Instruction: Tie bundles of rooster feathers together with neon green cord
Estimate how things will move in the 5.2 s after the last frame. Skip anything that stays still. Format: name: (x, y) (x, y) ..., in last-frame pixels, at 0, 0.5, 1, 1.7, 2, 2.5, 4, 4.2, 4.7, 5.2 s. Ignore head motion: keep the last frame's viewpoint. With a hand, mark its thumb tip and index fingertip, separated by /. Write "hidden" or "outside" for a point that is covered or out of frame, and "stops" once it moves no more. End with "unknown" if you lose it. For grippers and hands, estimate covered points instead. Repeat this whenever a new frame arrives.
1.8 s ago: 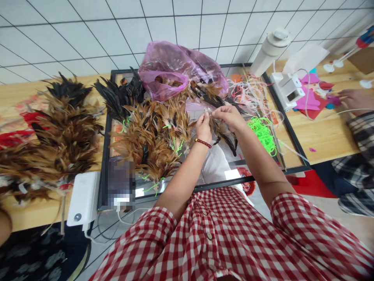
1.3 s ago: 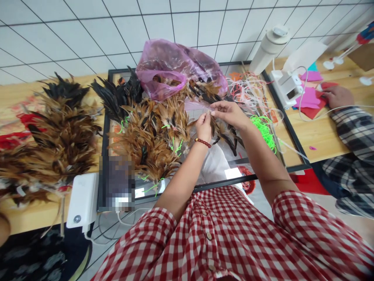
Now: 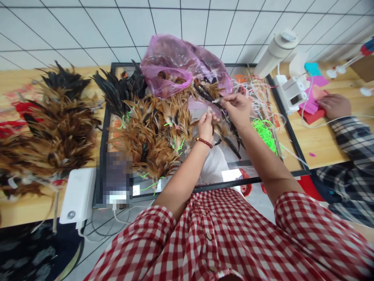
small bundle of brown feathers: (214, 123) (213, 122) (217, 125) (221, 129) (214, 125) (214, 126) (213, 129) (216, 128) (221, 127) (226, 127)
left hand: (210, 107)/(213, 114) (212, 109)/(213, 113) (217, 109)/(217, 118) unknown
right hand: (218, 100)/(220, 102) (213, 120)/(210, 120) (215, 113)/(215, 108) (218, 111)/(222, 114) (226, 108)/(225, 107) (220, 106)/(219, 109) (217, 126)/(213, 125) (220, 118)/(218, 116) (220, 115)/(220, 112) (271, 79)/(265, 91)

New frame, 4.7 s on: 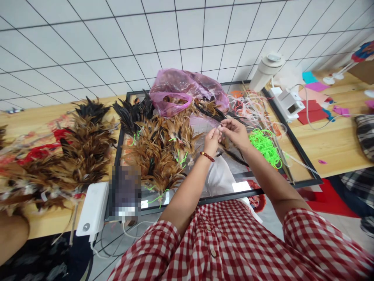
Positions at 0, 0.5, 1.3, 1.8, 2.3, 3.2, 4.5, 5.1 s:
small bundle of brown feathers: (221, 139) (226, 139) (202, 132) (209, 136) (216, 139) (219, 142) (210, 143) (210, 148)
loose brown feather tuft: hidden (258, 108) (227, 149) (227, 149) hidden hidden hidden hidden
left hand: (221, 124)/(220, 134) (228, 127)/(225, 130) (207, 118)/(206, 126) (211, 125)/(212, 129) (215, 123)/(216, 126) (223, 125)/(221, 133) (206, 119)/(209, 131) (209, 127)/(209, 136)
right hand: (219, 128)/(219, 125) (261, 95)/(258, 104) (226, 131)/(227, 131) (225, 128)/(228, 129) (217, 130)/(215, 130) (222, 128)/(216, 126) (235, 145)/(234, 145) (235, 139)/(233, 141)

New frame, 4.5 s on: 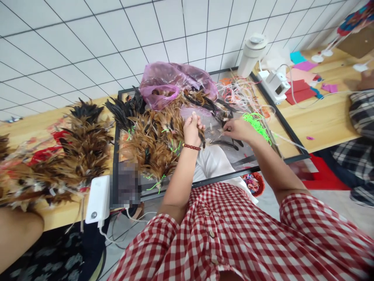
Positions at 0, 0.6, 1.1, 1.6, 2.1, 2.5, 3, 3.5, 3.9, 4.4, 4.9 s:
small bundle of brown feathers: (200, 130) (201, 135) (200, 133) (201, 133) (203, 132) (204, 132) (206, 130) (209, 132) (205, 135) stops
left hand: (194, 107)/(198, 119) (197, 115)/(199, 124) (196, 115)/(198, 123) (197, 114)/(199, 123) (200, 116)/(201, 124) unknown
right hand: (226, 131)/(225, 131) (226, 125)/(224, 128) (210, 125)/(210, 121) (212, 125)/(211, 126) (205, 116)/(209, 119) (204, 120)/(205, 122) (204, 121)/(201, 119) (208, 121)/(210, 124) (219, 108)/(218, 109) (220, 111)/(223, 111) (217, 114)/(218, 114)

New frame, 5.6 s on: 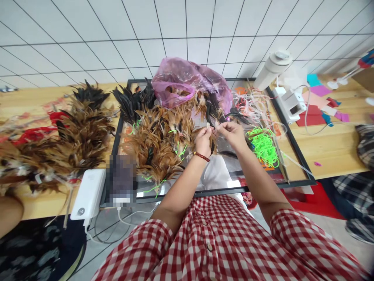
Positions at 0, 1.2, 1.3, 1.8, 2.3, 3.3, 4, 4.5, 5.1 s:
small bundle of brown feathers: (213, 140) (217, 143) (217, 143) (218, 144) (215, 142) (219, 145) (215, 144) (214, 140) (217, 141)
left hand: (212, 125)/(212, 129) (220, 128)/(218, 134) (220, 128)/(219, 134) (224, 128)/(222, 136) (218, 125)/(217, 132) (227, 129)/(223, 137) (216, 126)/(216, 134) (214, 124)/(215, 130) (219, 127)/(219, 134)
right hand: (216, 126)/(218, 130) (217, 128)/(218, 129) (218, 129)/(218, 128) (219, 125)/(220, 128) (230, 121)/(229, 122) (223, 131)/(218, 129) (221, 110)/(225, 116) (219, 127)/(221, 131) (223, 128)/(222, 128)

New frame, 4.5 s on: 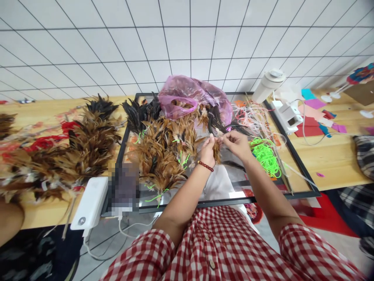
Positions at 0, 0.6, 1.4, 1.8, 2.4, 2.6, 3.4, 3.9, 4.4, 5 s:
small bundle of brown feathers: (216, 149) (219, 151) (219, 154) (217, 152) (217, 153) (216, 152) (217, 154) (218, 152) (222, 152) (223, 156)
left hand: (215, 134)/(216, 140) (221, 137)/(221, 144) (221, 136)/(220, 146) (215, 135)/(215, 143) (215, 135)/(216, 144) (213, 137)/(215, 143) (215, 135)/(216, 143) (216, 134)/(217, 139) (225, 138)/(224, 145) (226, 138)/(225, 148)
right hand: (220, 137)/(222, 141) (224, 138)/(224, 138) (224, 127)/(223, 127) (220, 116)/(217, 115) (226, 117)/(223, 116) (221, 117)/(219, 116) (225, 124)/(224, 124) (214, 143)/(220, 147) (225, 142)/(222, 139) (231, 135)/(231, 136)

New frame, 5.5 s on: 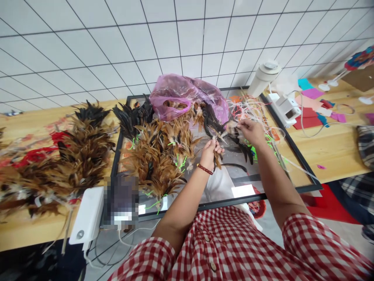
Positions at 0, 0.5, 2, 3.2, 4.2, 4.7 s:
small bundle of brown feathers: (217, 154) (222, 153) (222, 152) (221, 155) (227, 151) (233, 152)
left hand: (216, 135)/(217, 145) (223, 138)/(222, 144) (227, 139)/(225, 145) (225, 139)/(223, 147) (231, 143)/(228, 151) (219, 136)/(216, 136)
right hand: (237, 127)/(235, 128) (229, 141)/(221, 139) (221, 139)/(221, 141) (226, 147)/(217, 138) (231, 137)/(229, 140) (245, 136)/(244, 139)

